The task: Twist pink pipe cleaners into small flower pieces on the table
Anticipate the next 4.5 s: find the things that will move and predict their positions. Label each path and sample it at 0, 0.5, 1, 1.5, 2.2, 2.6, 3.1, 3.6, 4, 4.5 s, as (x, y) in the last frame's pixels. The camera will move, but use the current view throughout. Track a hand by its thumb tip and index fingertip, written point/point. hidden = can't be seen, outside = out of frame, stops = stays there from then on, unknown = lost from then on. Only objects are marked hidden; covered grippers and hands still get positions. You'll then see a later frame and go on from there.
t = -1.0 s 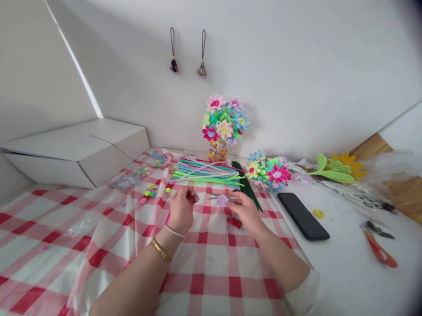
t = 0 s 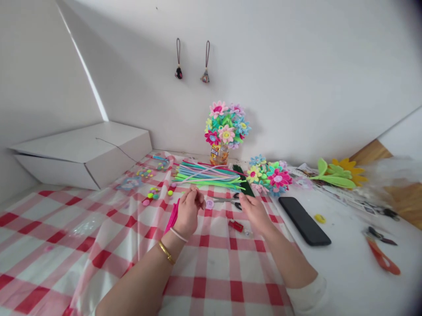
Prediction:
hot pink pipe cleaner: hidden hidden hidden hidden hidden hidden (206, 217) (223, 226) (228, 229) (228, 229)
small red lighter: (236, 226) (236, 226) (244, 222) (248, 225) stops
left hand: (199, 190)/(200, 196) (211, 194)/(210, 208) (230, 225)/(225, 235) (233, 241)/(232, 247) (190, 205)/(186, 209) (176, 212)/(175, 213) (210, 210)/(208, 213) (227, 223)/(227, 224) (231, 226)/(229, 232) (232, 224)/(230, 231)
right hand: (240, 196)/(242, 209) (238, 220)/(239, 221) (245, 222)/(244, 219) (245, 198)/(247, 207) (239, 199)/(238, 205) (239, 211)/(240, 218) (230, 210)/(228, 211) (239, 208)/(240, 208) (242, 211)/(245, 207) (242, 206)/(245, 204)

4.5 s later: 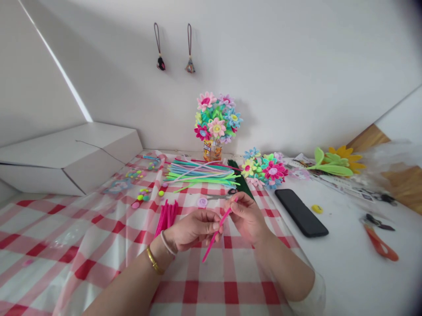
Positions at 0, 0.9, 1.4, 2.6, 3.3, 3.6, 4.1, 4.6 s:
hot pink pipe cleaner: (218, 230) (218, 226) (210, 207) (213, 218) (213, 219) (212, 220) (211, 231) (210, 230)
left hand: (222, 224)/(220, 231) (221, 223)/(220, 224) (207, 198)/(204, 201) (210, 202)/(210, 204) (213, 205)/(210, 206) (213, 206)/(209, 206) (222, 219)/(219, 216) (222, 218)/(218, 213)
right hand: (233, 204)/(236, 202) (233, 197)/(235, 197) (222, 208)/(224, 211) (217, 215)/(211, 219) (216, 219)/(212, 227) (213, 224)/(213, 235) (225, 211)/(220, 210) (220, 215)/(216, 217)

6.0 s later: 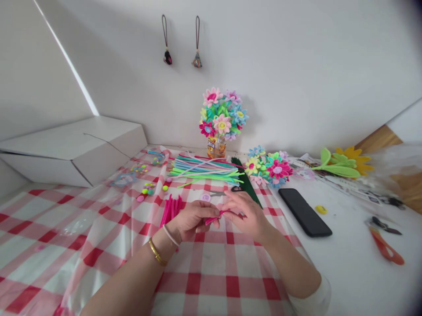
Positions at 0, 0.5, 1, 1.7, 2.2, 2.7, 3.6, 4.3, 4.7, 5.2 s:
hot pink pipe cleaner: (216, 216) (214, 219) (221, 213) (223, 204) (222, 201) (220, 203) (224, 211) (223, 208) (223, 211) (220, 208)
left hand: (220, 212)/(220, 217) (221, 214)/(222, 217) (220, 215)/(222, 221) (220, 206)/(222, 206) (221, 203)/(222, 199) (221, 205)/(221, 203) (225, 213)/(225, 216) (222, 206)/(222, 207) (223, 210)/(223, 213) (219, 204)/(221, 210)
right hand: (226, 212)/(224, 191) (228, 212)/(222, 197) (227, 213)/(220, 201) (227, 202)/(236, 192) (227, 202)/(233, 196) (225, 206)/(229, 195) (232, 201)/(234, 197) (226, 205)/(223, 202) (229, 204)/(224, 205) (226, 206)/(222, 210)

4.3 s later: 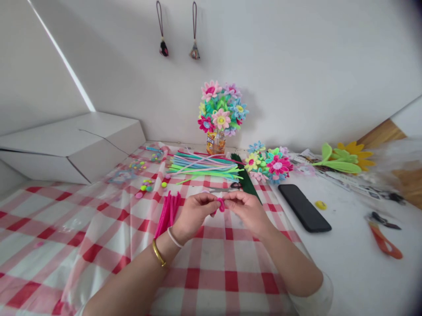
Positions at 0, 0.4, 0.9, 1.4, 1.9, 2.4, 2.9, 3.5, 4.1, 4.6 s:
hot pink pipe cleaner: (222, 205) (222, 207) (219, 205) (221, 201) (220, 200) (219, 200) (221, 208) (219, 207) (218, 214) (220, 210)
left hand: (221, 202)/(221, 203) (221, 206)/(222, 210) (218, 200)/(220, 206) (222, 201)/(223, 201) (221, 202)/(220, 199) (220, 203)/(219, 200) (221, 210)/(222, 218) (222, 212)/(221, 220) (223, 222)/(221, 228) (221, 214)/(221, 219)
right hand: (225, 202)/(222, 198) (227, 200)/(223, 201) (225, 203)/(221, 206) (225, 200)/(220, 203) (223, 201)/(221, 204) (223, 201)/(220, 203) (222, 208)/(223, 215) (226, 208)/(220, 207) (223, 213)/(218, 204) (224, 211)/(221, 209)

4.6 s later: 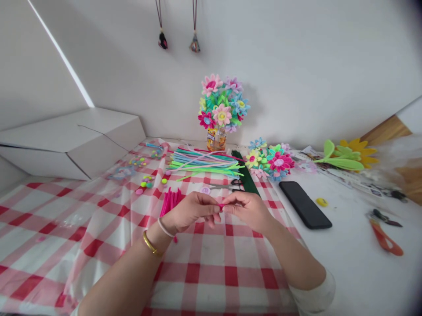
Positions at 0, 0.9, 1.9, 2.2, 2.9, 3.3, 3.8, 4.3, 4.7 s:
left hand: (221, 210)/(221, 215) (221, 202)/(219, 204) (220, 211)/(217, 214) (220, 210)/(223, 214) (221, 210)/(219, 212) (220, 213)/(218, 215) (221, 209)/(219, 212) (221, 210)/(217, 213) (221, 212)/(222, 214)
right hand: (224, 208)/(222, 206) (224, 205)/(220, 203) (224, 213)/(226, 223) (225, 213)/(228, 219) (224, 209)/(222, 216) (225, 208)/(220, 208) (224, 210)/(221, 213) (227, 212)/(225, 218) (227, 215)/(230, 224)

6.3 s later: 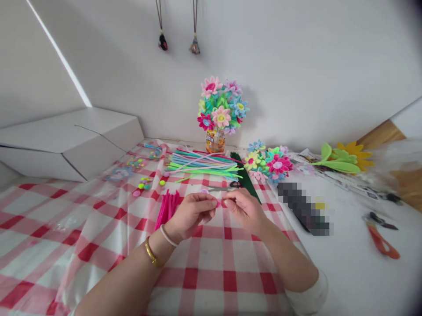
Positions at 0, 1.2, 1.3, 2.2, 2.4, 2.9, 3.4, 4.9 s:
hot pink pipe cleaner: (220, 203) (216, 200) (217, 200) (220, 201) (221, 203) (219, 202) (216, 213) (218, 212)
left hand: (219, 203)/(217, 207) (221, 203)/(220, 207) (221, 202)/(220, 207) (219, 200)/(222, 204) (222, 204)/(224, 208) (220, 204)/(222, 208) (220, 220)/(221, 227) (218, 213)/(218, 222)
right hand: (226, 203)/(224, 206) (225, 205)/(221, 203) (224, 205)/(221, 205) (227, 201)/(224, 204) (227, 203)/(224, 206) (226, 205)/(223, 207) (223, 211)/(220, 214) (222, 213)/(218, 215)

